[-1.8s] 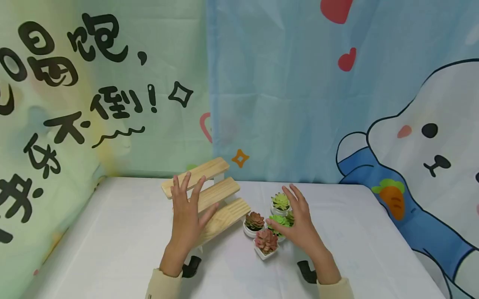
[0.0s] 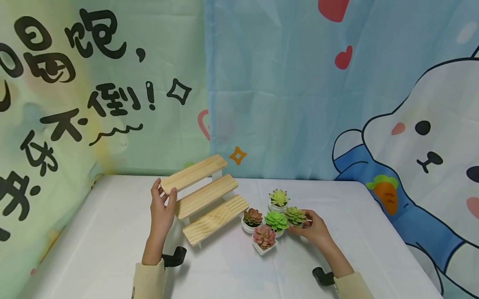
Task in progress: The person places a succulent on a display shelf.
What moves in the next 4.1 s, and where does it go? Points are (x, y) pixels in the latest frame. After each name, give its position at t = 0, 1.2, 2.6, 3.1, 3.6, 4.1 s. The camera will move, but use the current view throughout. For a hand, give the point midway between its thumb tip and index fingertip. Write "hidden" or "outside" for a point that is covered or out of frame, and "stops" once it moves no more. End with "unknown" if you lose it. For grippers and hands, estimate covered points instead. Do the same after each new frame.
dark green succulent in round white pot: (295, 218) (296, 200) (259, 175) (247, 169) (236, 163) (231, 158)
right hand: (306, 215) (307, 197) (273, 172) (262, 167) (251, 163) (245, 158)

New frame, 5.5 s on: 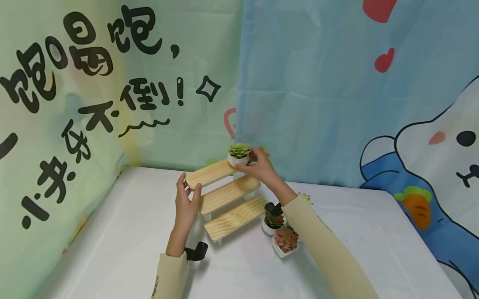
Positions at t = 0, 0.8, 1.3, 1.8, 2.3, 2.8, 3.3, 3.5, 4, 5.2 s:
yellow-green succulent in round white pot: (300, 206) (300, 206) (300, 206) (300, 206) (300, 206) (300, 206) (302, 204) (302, 204) (303, 204) (298, 190)
right hand: (257, 156) (274, 163) (294, 173) (316, 180) (320, 194) (318, 199) (315, 202) (314, 201) (316, 201) (313, 186)

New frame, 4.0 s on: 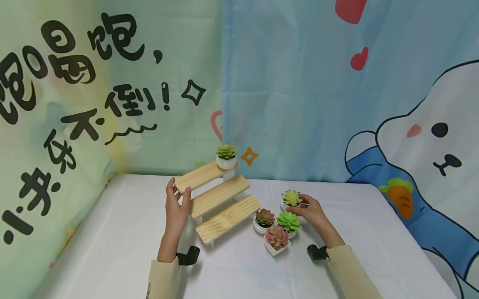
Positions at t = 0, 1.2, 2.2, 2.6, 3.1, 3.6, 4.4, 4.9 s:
yellow-green succulent in round white pot: (291, 201) (285, 187) (254, 182) (242, 180) (225, 176) (210, 174) (197, 169) (197, 169)
right hand: (305, 198) (301, 183) (270, 178) (260, 175) (244, 172) (230, 170) (216, 166) (216, 166)

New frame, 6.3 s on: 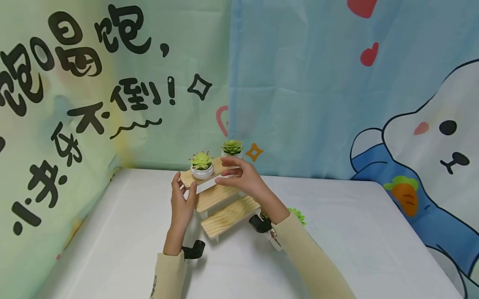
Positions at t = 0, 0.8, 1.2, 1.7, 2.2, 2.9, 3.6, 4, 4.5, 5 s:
right hand: (236, 167) (260, 176) (282, 183) (302, 191) (314, 201) (312, 212) (308, 218) stops

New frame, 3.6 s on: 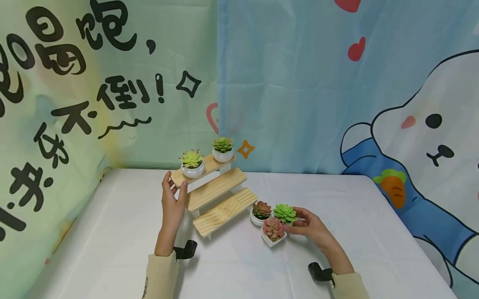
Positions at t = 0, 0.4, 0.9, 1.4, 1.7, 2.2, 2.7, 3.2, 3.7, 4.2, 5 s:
bright green succulent in white pot: (284, 216) (285, 217) (285, 216) (286, 216) (288, 215) (293, 207) (295, 201) (289, 193) (276, 183) (262, 174) (243, 170)
right hand: (300, 213) (299, 213) (299, 213) (299, 213) (301, 212) (306, 205) (308, 198) (302, 189) (290, 180) (278, 172) (261, 168)

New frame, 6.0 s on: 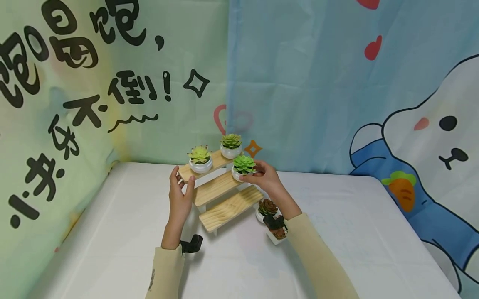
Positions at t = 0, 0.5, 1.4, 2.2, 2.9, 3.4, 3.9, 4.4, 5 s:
right hand: (262, 167) (263, 167) (275, 169) (286, 174) (299, 193) (302, 213) (298, 225) (297, 229) (296, 229)

